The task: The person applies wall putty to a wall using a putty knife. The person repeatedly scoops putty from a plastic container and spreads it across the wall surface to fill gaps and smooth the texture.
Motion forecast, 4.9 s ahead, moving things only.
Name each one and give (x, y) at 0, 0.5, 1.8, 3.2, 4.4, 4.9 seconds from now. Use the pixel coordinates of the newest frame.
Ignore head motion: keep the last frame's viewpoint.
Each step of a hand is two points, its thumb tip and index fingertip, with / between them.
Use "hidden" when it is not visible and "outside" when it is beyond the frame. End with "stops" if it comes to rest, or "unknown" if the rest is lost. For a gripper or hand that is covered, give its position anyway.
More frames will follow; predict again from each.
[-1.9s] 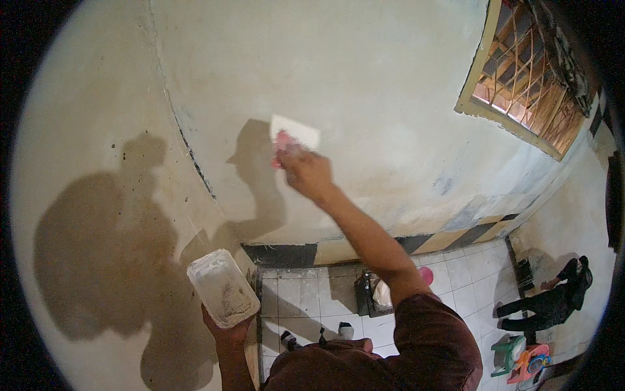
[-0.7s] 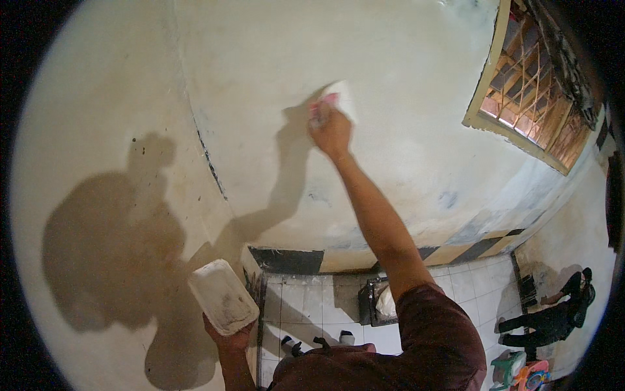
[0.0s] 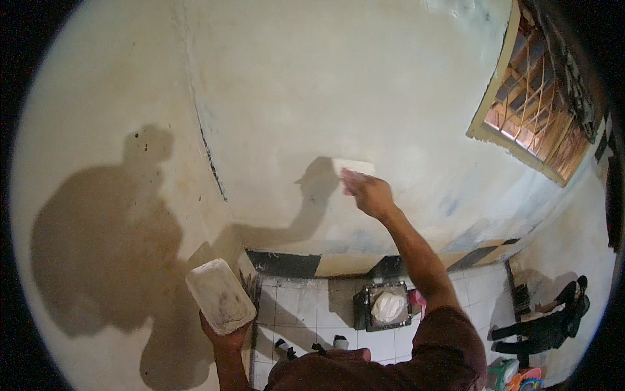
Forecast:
red putty knife: (353, 173) (383, 108) (371, 212) (360, 199) (384, 220) (374, 221)
clear plastic putty container: (221, 296) (226, 300) (268, 291) (245, 276) (353, 226) (339, 223)
left hand: (202, 308)/(220, 291) (202, 307)/(219, 291) (244, 294)/(267, 279) (225, 276)/(243, 263) (326, 216)/(341, 210) (308, 221)/(327, 213)
right hand: (360, 184)/(354, 173) (355, 121)/(362, 112) (379, 222)/(380, 215) (364, 216)/(360, 200) (395, 219)/(389, 222) (385, 219)/(379, 223)

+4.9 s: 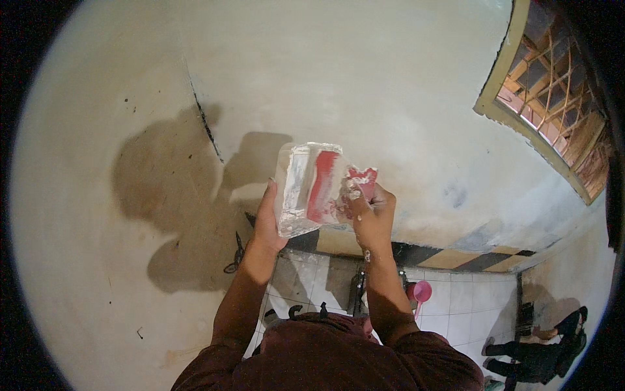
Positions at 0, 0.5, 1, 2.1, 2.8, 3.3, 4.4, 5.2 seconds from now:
red putty knife: (336, 188) (313, 187) (311, 186) (303, 190) (315, 200) (314, 208) (333, 197) (315, 207)
clear plastic putty container: (307, 188) (296, 190) (291, 190) (301, 187) (278, 184) (289, 188) (301, 190) (287, 182)
left hand: (271, 181)/(296, 176) (259, 179)/(286, 174) (255, 175)/(283, 173) (266, 180)/(289, 175) (242, 178)/(269, 171) (250, 178)/(279, 173) (263, 188)/(289, 179) (256, 185)/(282, 176)
right hand: (350, 186)/(344, 191) (330, 181)/(324, 185) (329, 178)/(323, 177) (319, 186)/(314, 189) (326, 201)/(324, 201) (317, 227)/(322, 212) (343, 214)/(342, 204) (320, 222)/(322, 216)

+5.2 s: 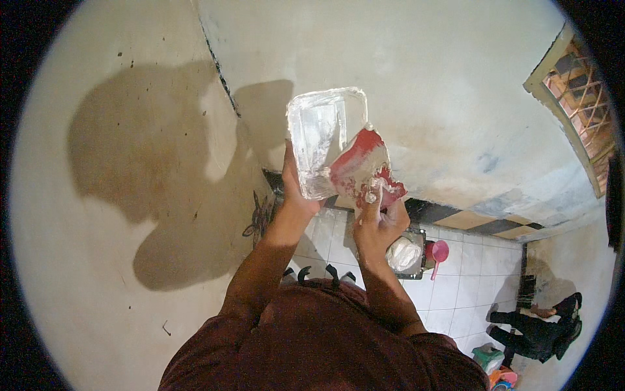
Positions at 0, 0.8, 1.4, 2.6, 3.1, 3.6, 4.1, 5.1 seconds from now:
red putty knife: (365, 170) (377, 172) (465, 134) (358, 194) (384, 204) (456, 29) outside outside
clear plastic putty container: (327, 140) (320, 159) (300, 182) (296, 198) (308, 223) (291, 245) (260, 230) (255, 215)
left hand: (290, 144)/(320, 132) (289, 169)/(309, 154) (269, 188)/(289, 167) (268, 196)/(292, 188) (285, 225)/(310, 210) (266, 247)/(287, 226) (234, 237)/(254, 218) (232, 218)/(258, 204)
right hand: (372, 188)/(372, 180) (387, 184)/(385, 178) (464, 146)/(469, 136) (361, 209)/(362, 201) (387, 218)/(389, 207) (434, 46)/(445, 26) outside outside

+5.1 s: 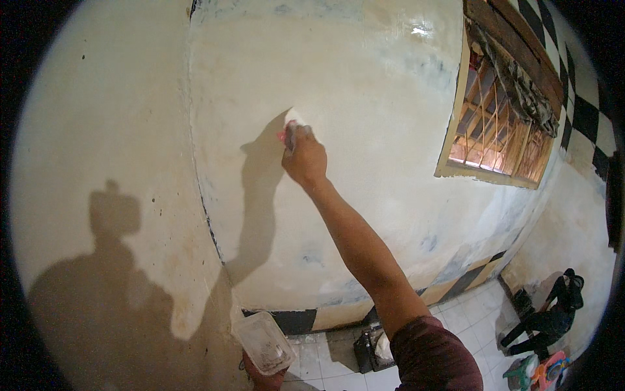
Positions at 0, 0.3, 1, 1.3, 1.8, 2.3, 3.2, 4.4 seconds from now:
red putty knife: (294, 127) (351, 115) (382, 152) (387, 166) (435, 166) (392, 110) (399, 130) (404, 122)
clear plastic putty container: (263, 343) (256, 345) (267, 339) (282, 330) (296, 321) (266, 337) (254, 329) (280, 337)
left hand: (243, 348)/(262, 334) (234, 350)/(250, 336) (252, 342)/(264, 328) (264, 333)/(278, 319) (273, 327)/(289, 314) (246, 344)/(260, 328) (234, 338)/(247, 322) (258, 347)/(270, 325)
right hand: (293, 146)/(293, 127) (349, 137)/(342, 126) (386, 167)/(373, 152) (389, 182)/(380, 169) (433, 175)/(434, 158) (382, 121)/(388, 119) (400, 151)/(393, 136) (398, 135)/(400, 138)

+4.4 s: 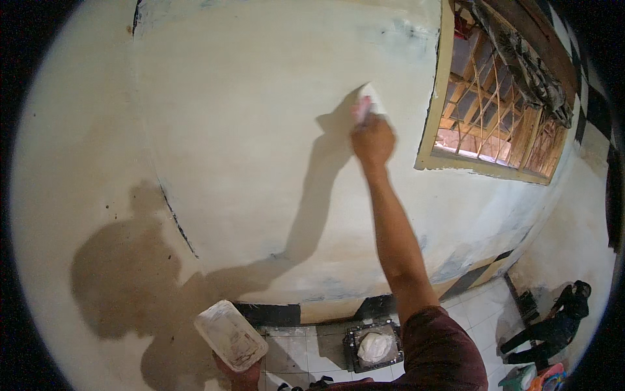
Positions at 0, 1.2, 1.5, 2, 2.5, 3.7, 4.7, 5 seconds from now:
red putty knife: (367, 106) (409, 99) (254, 156) (412, 114) (239, 184) (240, 143) (183, 178) (213, 146)
clear plastic putty container: (230, 335) (216, 330) (213, 329) (197, 339) (189, 342) (185, 338) (195, 346) (194, 349)
left hand: (208, 342)/(223, 323) (197, 338)/(212, 320) (195, 338)/(209, 323) (186, 344)/(198, 329) (171, 346)/(185, 330) (167, 341)/(182, 327) (176, 350)/(192, 337) (177, 351)/(192, 337)
right hand: (361, 122)/(365, 124) (405, 109)/(410, 101) (257, 183)/(253, 173) (405, 128)/(415, 111) (256, 200)/(231, 186) (248, 168)/(242, 160) (185, 200)/(182, 193) (217, 176)/(211, 167)

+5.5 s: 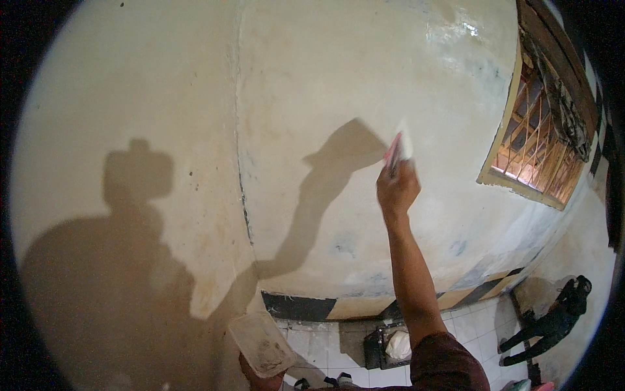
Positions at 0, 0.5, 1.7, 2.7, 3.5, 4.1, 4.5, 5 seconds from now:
red putty knife: (398, 150) (256, 202) (385, 254) (500, 335) (458, 369) (434, 364) (433, 355) (437, 346)
clear plastic putty container: (262, 344) (254, 355) (302, 339) (439, 337) (437, 351) (419, 352) (407, 349) (409, 343)
left hand: (239, 349)/(256, 331) (236, 357)/(251, 339) (275, 339)/(294, 325) (412, 348)/(430, 329) (404, 364)/(422, 337) (394, 357)/(405, 339) (381, 354)/(387, 337) (383, 349)/(386, 333)
right hand: (388, 165)/(393, 157) (252, 217)/(247, 198) (394, 270)/(392, 263) (502, 348)/(503, 340) (467, 375)/(463, 368) (454, 363)/(446, 353) (444, 359)/(445, 346) (447, 351)/(448, 341)

